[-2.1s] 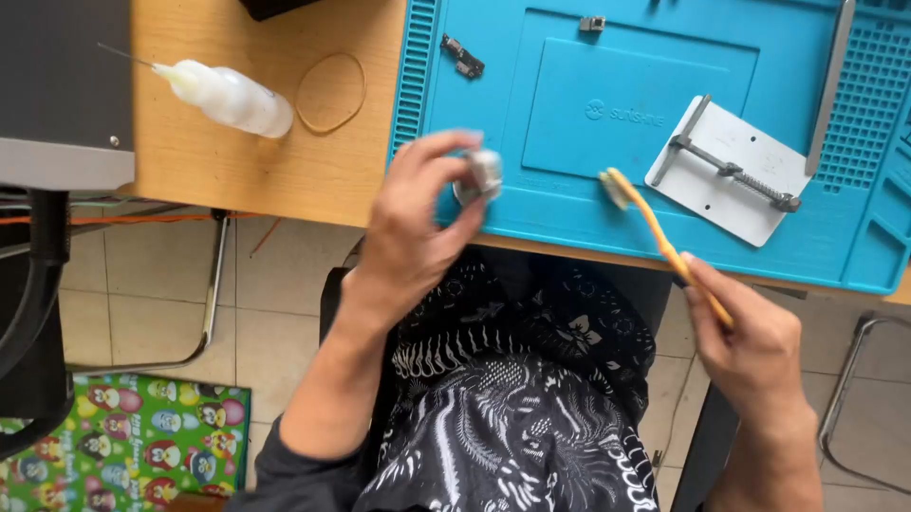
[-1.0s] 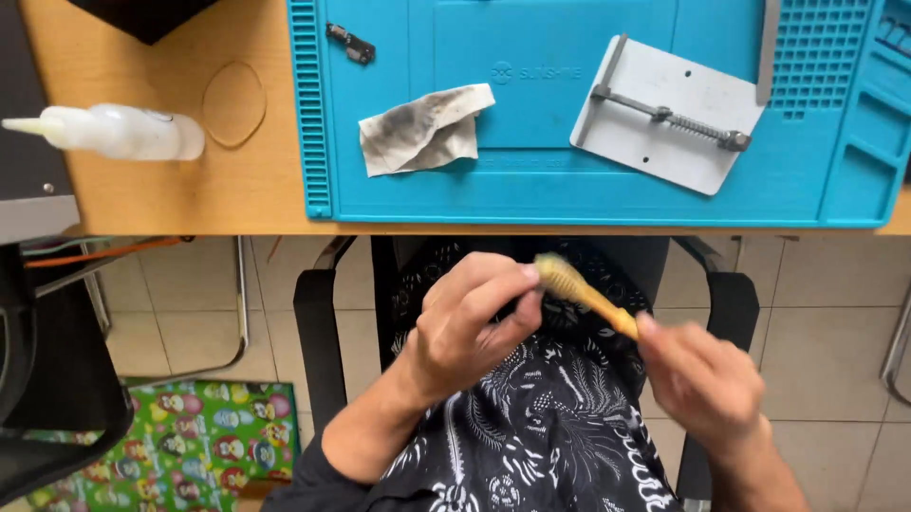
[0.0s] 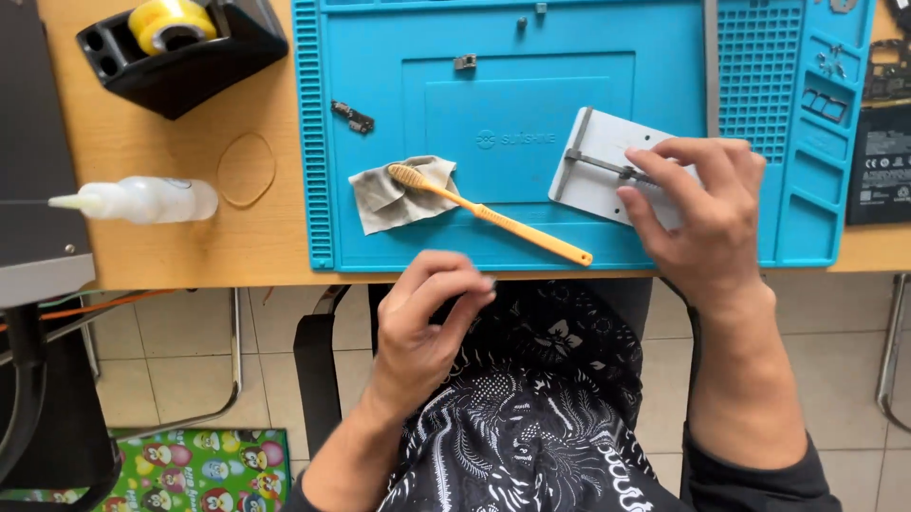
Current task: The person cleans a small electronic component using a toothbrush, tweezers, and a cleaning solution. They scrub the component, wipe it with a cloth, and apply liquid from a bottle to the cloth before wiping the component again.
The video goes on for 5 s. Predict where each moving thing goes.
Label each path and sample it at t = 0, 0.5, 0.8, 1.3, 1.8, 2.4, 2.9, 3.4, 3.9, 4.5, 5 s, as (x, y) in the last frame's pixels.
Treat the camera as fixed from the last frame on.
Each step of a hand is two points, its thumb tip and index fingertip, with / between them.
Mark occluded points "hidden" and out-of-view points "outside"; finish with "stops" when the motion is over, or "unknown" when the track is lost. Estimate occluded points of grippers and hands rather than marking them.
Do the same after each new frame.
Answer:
tiny dark phone component: (491, 283) (596, 100) (593, 102) (584, 117) (577, 140) (568, 167) stops
tiny grey-green phone component: (541, 9) (541, 9) (541, 9) (541, 9) (541, 9) (541, 9) (562, 66) (582, 122) stops
left hand: (487, 289)/(488, 282) (596, 86)/(594, 92) (601, 84)/(599, 91) (585, 105)/(586, 109) (572, 233)/(597, 116) (522, 29)/outside (572, 31)/(569, 40) (584, 115)/(574, 123) (576, 164)/(590, 115) (573, 181)/(581, 122) (579, 183)/(578, 125)
right hand: (623, 180)/(631, 157) (632, 169)/(622, 162) (638, 164)/(625, 162) (637, 167)/(624, 165) (635, 172)/(619, 169) (626, 182)/(620, 170) (633, 180)/(619, 174) (631, 177)/(619, 175) stops

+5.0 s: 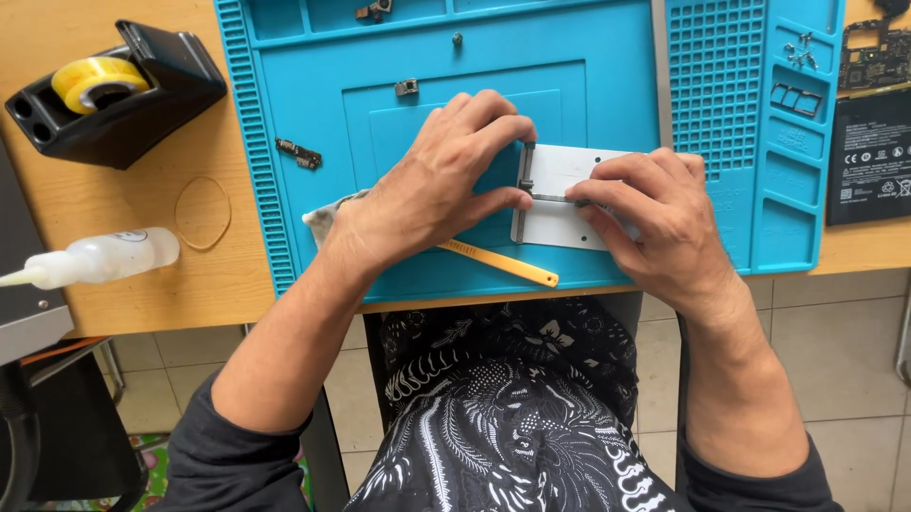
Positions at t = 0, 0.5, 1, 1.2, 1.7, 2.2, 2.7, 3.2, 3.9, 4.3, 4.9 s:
left hand: (535, 203)/(528, 144) (509, 168)/(545, 122) (534, 90)/(528, 111) (518, 111)/(527, 119) (533, 137)/(521, 147) (522, 118)/(536, 140) (522, 137)/(537, 144) (511, 139)/(531, 139) (520, 209)/(513, 142) (515, 209)/(512, 143) (514, 213)/(509, 139)
right hand: (586, 197)/(574, 195) (583, 197)/(571, 194) (583, 199)/(569, 198) (581, 201)/(570, 196) (579, 199)/(571, 195) (577, 199)/(572, 195) (581, 199)/(570, 194) (581, 192)/(570, 195) (529, 208)/(545, 143) stops

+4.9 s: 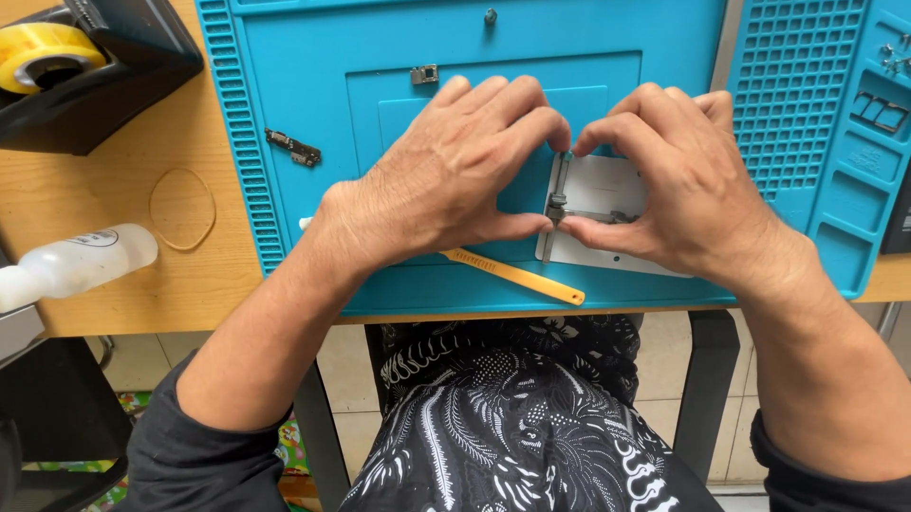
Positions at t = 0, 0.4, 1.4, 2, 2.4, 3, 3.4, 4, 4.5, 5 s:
yellow-orange toothbrush: (460, 256) (460, 256) (460, 256) (460, 256) (468, 259) (463, 228) (498, 223) (651, 247) (629, 259) (574, 236)
stained white cloth: (306, 223) (306, 223) (306, 223) (306, 223) (405, 219) (368, 236) stops
needle-tip plastic bottle: (75, 265) (75, 265) (75, 265) (75, 265) (75, 265) (75, 265) (135, 268) (293, 303) (290, 305) (122, 272)
white metal circuit board holder: (623, 213) (623, 214) (623, 213) (645, 203) stops
small rectangular black-and-silver component: (424, 74) (424, 74) (424, 74) (429, 72) (423, 166) (416, 293) stops
left hand: (545, 226)/(549, 146) (554, 209)/(546, 141) (545, 212)/(551, 144) (428, 92)/(420, 65) (402, 286)/(388, 278) (96, 354)/(4, 382) (136, 319)/(66, 275) (247, 321)/(288, 293) (256, 317)/(282, 297) (130, 294)/(59, 284)
right hand: (560, 223)/(584, 149) (562, 225)/(583, 149) (561, 226)/(574, 148) (645, 174)/(663, 155) (476, 275)/(494, 268) (484, 248)/(466, 235) (506, 214)/(501, 223) (652, 239)/(645, 241) (628, 245)/(619, 248) (579, 232)/(581, 217)

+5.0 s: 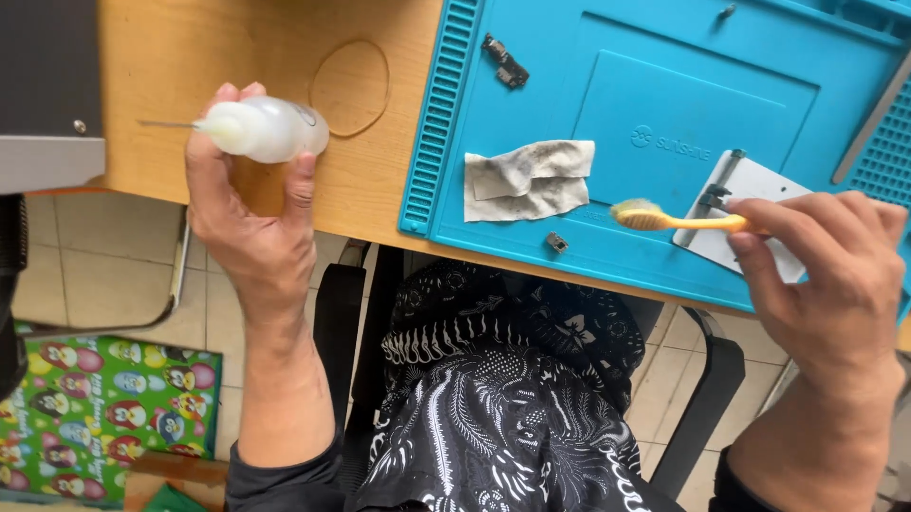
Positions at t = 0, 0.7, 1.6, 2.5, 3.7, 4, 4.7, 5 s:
yellow-orange toothbrush: (729, 223) (680, 234) (710, 214) (644, 303) (616, 244) (692, 172) (658, 206) (658, 206)
metal tweezers: (874, 117) (874, 117) (874, 117) (874, 117) (874, 117) (874, 117) (749, 267) (695, 331)
small rectangular black-and-silver component: (557, 243) (557, 246) (569, 228) (587, 222) (586, 225) (585, 226) (585, 240) (574, 245)
left hand: (307, 149)/(234, 110) (568, 236)/(549, 231) (558, 223)/(567, 213) (583, 218)/(581, 214) (592, 222)/(581, 222) (588, 225)/(580, 218) (587, 248)/(583, 239) (575, 247)/(567, 242)
right hand: (733, 222)/(734, 209) (687, 233)/(691, 212) (711, 216)/(717, 194) (659, 339)/(658, 300) (642, 291)/(635, 242) (714, 200)/(715, 167) outside/(876, 292) (709, 326)/(659, 287)

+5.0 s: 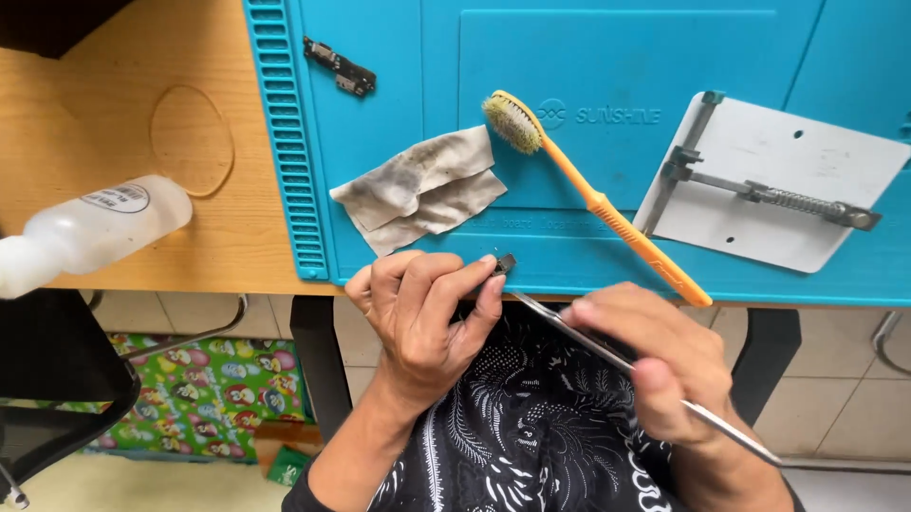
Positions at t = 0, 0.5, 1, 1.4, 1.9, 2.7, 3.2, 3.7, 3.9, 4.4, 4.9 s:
stained white cloth: (419, 188) (419, 188) (419, 188) (419, 188) (419, 188) (419, 188) (478, 233) (495, 270) stops
metal tweezers: (641, 375) (628, 346) (589, 334) (602, 339) (632, 354) (487, 206) (510, 231) (524, 259) (524, 269) stops
small rectangular black-and-silver component: (504, 265) (504, 263) (503, 260) (503, 263) (501, 265) (391, 281) (393, 277) (450, 264) (472, 259) (463, 254) (480, 251)
left hand: (497, 273)/(488, 266) (500, 273)/(486, 268) (499, 274)/(486, 264) (500, 274)/(487, 266) (500, 273)/(485, 269) (396, 284)/(381, 282) (391, 287)/(381, 273) (461, 272)/(456, 266) (470, 266)/(462, 257) (462, 255)/(458, 257) (473, 257)/(467, 255)
right hand: (656, 369)/(604, 311) (589, 330)/(585, 318) (573, 333)/(563, 315) (576, 334)/(569, 315) (585, 332)/(585, 324) (482, 300)/(457, 244) (480, 252)/(472, 243) (496, 269)/(481, 252) (491, 272)/(494, 263) (488, 256)/(494, 264) (492, 270)/(498, 270)

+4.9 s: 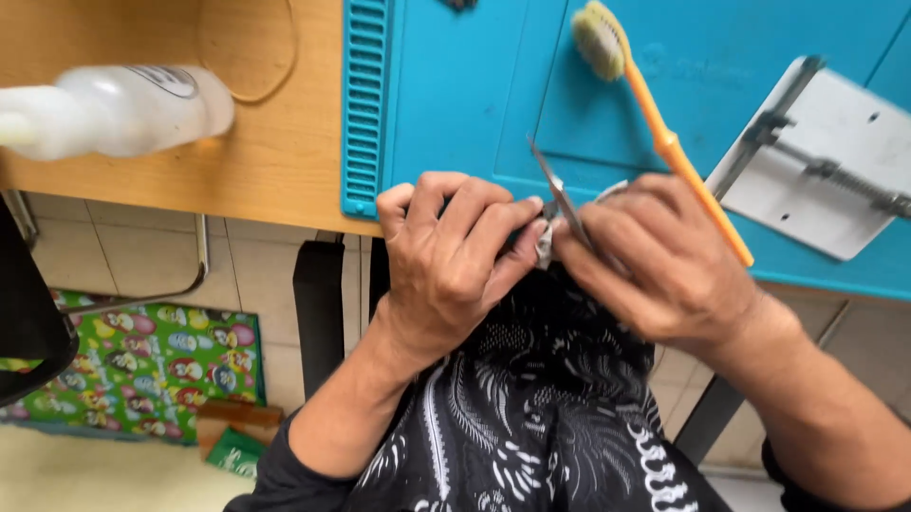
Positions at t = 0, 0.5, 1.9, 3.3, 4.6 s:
stained white cloth: (548, 239) (625, 218) (629, 212) (540, 228) (542, 238)
needle-tip plastic bottle: (121, 111) (121, 111) (368, 203) (125, 141) (99, 125)
metal tweezers: (581, 232) (693, 243) (705, 243) (605, 243) (580, 219)
left hand: (539, 215)/(531, 214) (561, 227)/(535, 215) (340, 195)/(399, 178) (208, 160)/(88, 109) (185, 136)/(61, 89)
right hand: (562, 230)/(566, 231) (654, 219)/(647, 231) (680, 205)/(662, 224) (577, 247)/(567, 238) (556, 229)/(546, 207)

